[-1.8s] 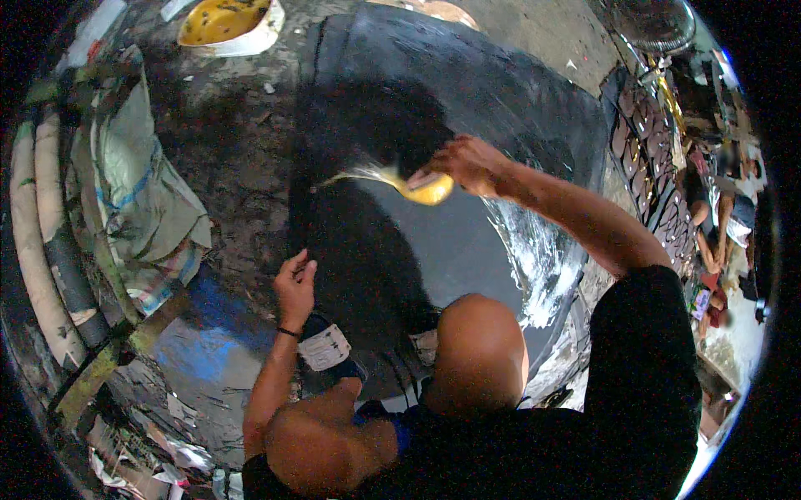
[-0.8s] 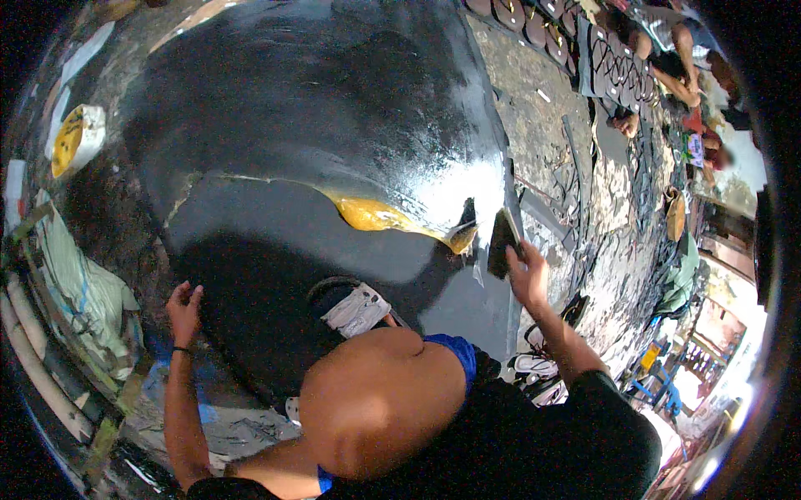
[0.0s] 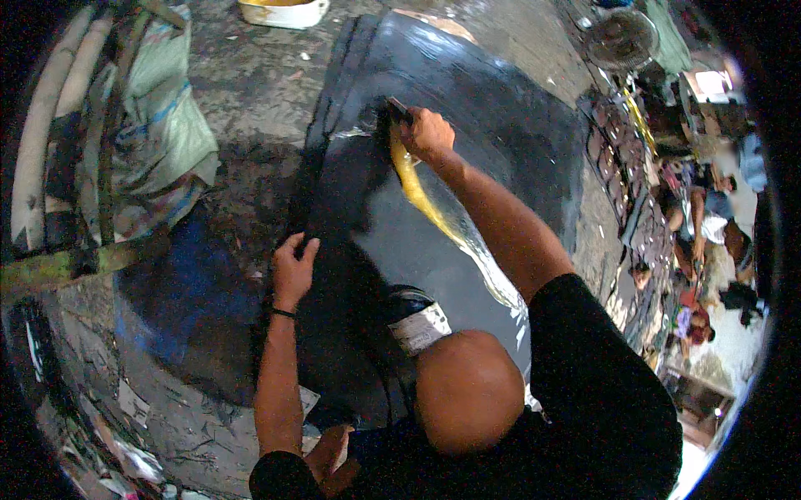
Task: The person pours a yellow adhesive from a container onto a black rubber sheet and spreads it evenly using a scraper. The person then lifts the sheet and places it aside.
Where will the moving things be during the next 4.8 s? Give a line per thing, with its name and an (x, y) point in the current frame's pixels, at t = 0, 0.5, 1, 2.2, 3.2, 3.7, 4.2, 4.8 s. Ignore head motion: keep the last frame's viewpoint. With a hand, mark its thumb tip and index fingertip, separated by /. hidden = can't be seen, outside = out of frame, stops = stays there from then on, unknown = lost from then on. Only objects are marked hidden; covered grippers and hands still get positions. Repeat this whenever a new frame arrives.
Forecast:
flat rubber scraper: (399, 112) (329, 142) (481, 255) (476, 252) (375, 228) (485, 348) (471, 421) (481, 424)
left hand: (317, 240)/(302, 233) (301, 295)/(288, 286) (295, 290)/(279, 280) (306, 285)/(297, 272) (296, 331)/(287, 326) (279, 327)/(265, 334) (267, 319)/(252, 320) (339, 324)/(326, 316)
right hand: (399, 125)/(406, 118) (364, 160)/(345, 151) (495, 272)/(478, 265) (469, 259)/(474, 261) (401, 229)/(378, 224) (487, 362)/(478, 353) (472, 437)/(471, 421) (485, 427)/(482, 432)

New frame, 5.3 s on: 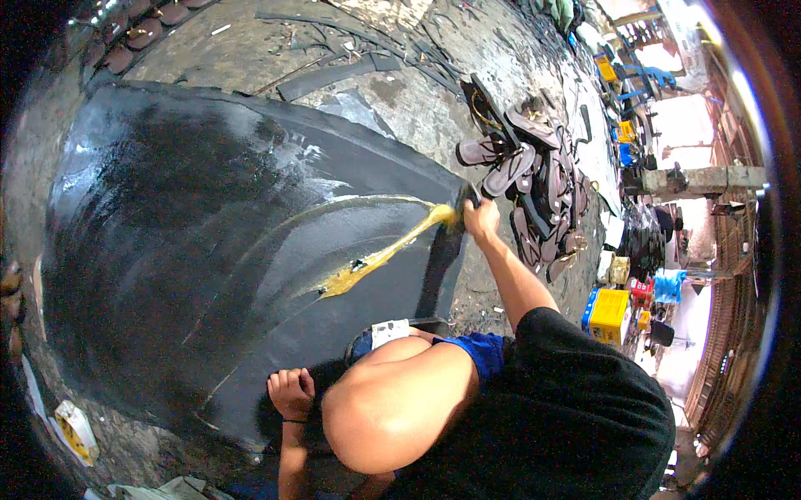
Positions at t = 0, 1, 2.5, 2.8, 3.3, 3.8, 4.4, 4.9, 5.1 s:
flat rubber scraper: (469, 201) (442, 187) (456, 206) (446, 215) (349, 185) (194, 354) (395, 235) (197, 351) (185, 402)
left hand: (304, 370)/(298, 375) (303, 370)/(298, 373) (296, 373)/(291, 376) (294, 373)/(289, 378) (306, 365)/(300, 372) (309, 363)/(304, 370) (303, 362)/(300, 371) (321, 414)/(313, 431) (327, 421)/(322, 436)
right hand: (466, 203)/(472, 207) (440, 187)/(450, 192) (478, 211)/(464, 200) (463, 226)/(451, 211) (354, 197)/(357, 187) (206, 351)/(201, 348) (407, 233)/(398, 223) (216, 355)/(195, 340) (200, 393)/(184, 398)

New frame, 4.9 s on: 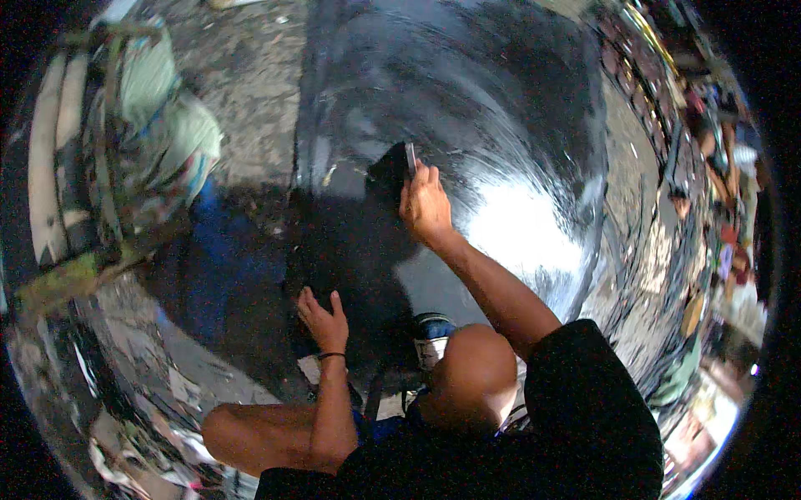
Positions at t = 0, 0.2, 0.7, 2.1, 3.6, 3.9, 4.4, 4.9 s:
flat rubber scraper: (409, 161) (343, 142) (346, 176) (481, 242) (493, 323) (519, 335) (496, 352) (526, 316)
black rubber sheet: (444, 156) (444, 156) (444, 156) (444, 156) (444, 156) (444, 156) (452, 196) (473, 156)
left hand: (333, 294)/(306, 286) (328, 301)/(302, 297) (340, 308)/(323, 301) (337, 323)/(319, 299) (324, 338)/(306, 314) (312, 329)/(296, 304) (323, 330)/(319, 317) (361, 289)/(359, 275)
right hand: (411, 184)/(421, 160) (361, 162)/(348, 141) (375, 181)/(350, 178) (484, 249)/(492, 250) (506, 328)/(488, 322) (523, 353)/(521, 339) (509, 361)/(502, 357) (555, 328)/(549, 323)

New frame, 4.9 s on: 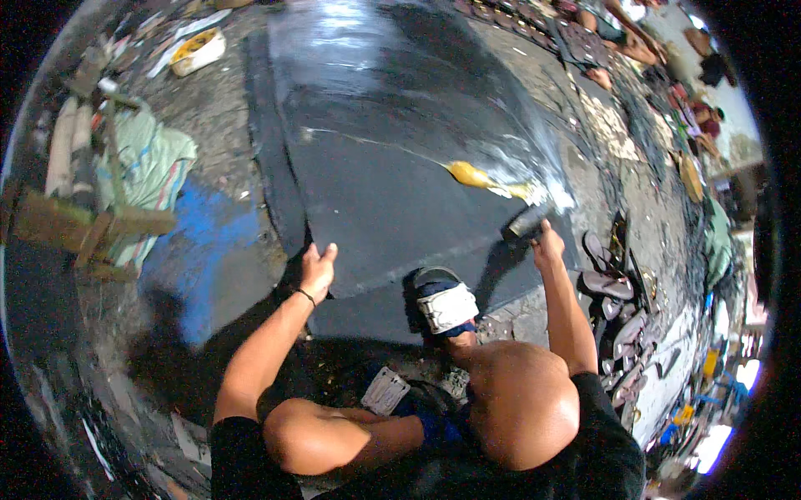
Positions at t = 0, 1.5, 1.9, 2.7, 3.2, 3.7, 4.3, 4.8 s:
flat rubber scraper: (526, 224) (303, 180) (314, 143) (466, 169) (546, 197) (563, 186) (351, 149) (298, 224)
black rubber sheet: (400, 119) (367, 108) (367, 108) (367, 108) (367, 108) (418, 127) (393, 137) (393, 137)
left hand: (339, 242)/(336, 236) (348, 262)/(343, 257) (350, 258)/(349, 256) (341, 270)/(339, 272) (329, 271)/(326, 277) (328, 252)/(325, 252) (341, 273)/(339, 268) (343, 281)/(347, 282)
right hand: (559, 215)/(552, 218) (338, 173)/(318, 166) (337, 147)/(331, 139) (485, 164)/(459, 170) (569, 203)/(559, 194) (567, 180)/(571, 185) (361, 160)/(364, 154) (347, 217)/(323, 216)

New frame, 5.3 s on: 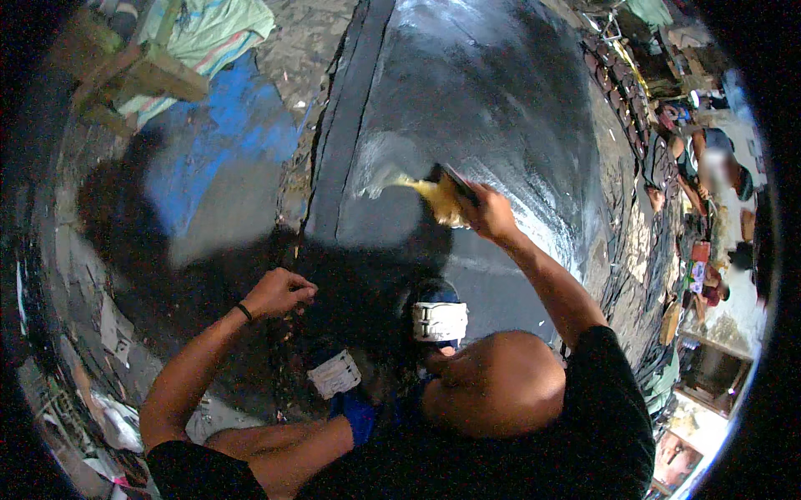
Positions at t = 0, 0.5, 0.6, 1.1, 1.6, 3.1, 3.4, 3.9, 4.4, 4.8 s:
flat rubber scraper: (457, 189) (339, 220) (394, 169) (487, 231) (366, 238) (568, 282) (574, 288) (410, 236) (468, 230) (497, 246)
left hand: (313, 294)/(313, 293) (365, 362)/(367, 358) (369, 357)/(370, 354) (352, 353)/(360, 351) (357, 344)/(359, 342) (301, 227)/(290, 210) (307, 217)/(300, 202) (321, 212)/(314, 205) (319, 212)/(314, 206) (310, 211)/(302, 204)
right hand: (460, 201)/(456, 184) (381, 231)/(356, 224) (404, 199)/(383, 185) (501, 231)/(486, 224) (383, 235)/(362, 236) (577, 290)/(583, 285) (579, 291)/(584, 287) (432, 261)/(426, 244) (488, 247)/(482, 230) (500, 261)/(501, 252)

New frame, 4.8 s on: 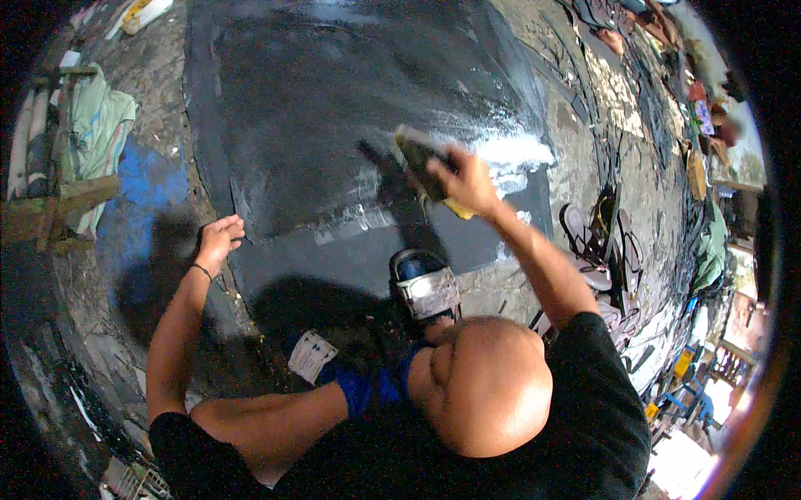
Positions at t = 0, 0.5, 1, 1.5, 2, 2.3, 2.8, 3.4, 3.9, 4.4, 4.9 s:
flat rubber scraper: (423, 162) (444, 198) (464, 220) (582, 225) (553, 229) (555, 226) hidden hidden hidden hidden hidden
black rubber sheet: (363, 106) (363, 106) (363, 106) (363, 106) (373, 85) (376, 82) outside hidden hidden hidden hidden
left hand: (239, 221)/(238, 217) (243, 219)/(240, 215) (238, 222)/(238, 218) (231, 226)/(235, 219) (234, 230)/(237, 234) (234, 230)/(236, 231) (156, 78)/(164, 92) unknown
right hand: (431, 178)/(430, 167) (464, 199)/(461, 181) (484, 232)/(473, 210) (570, 253)/(575, 235) (566, 215)/(577, 213) (560, 161)/(560, 172) (583, 66)/(592, 79) unknown

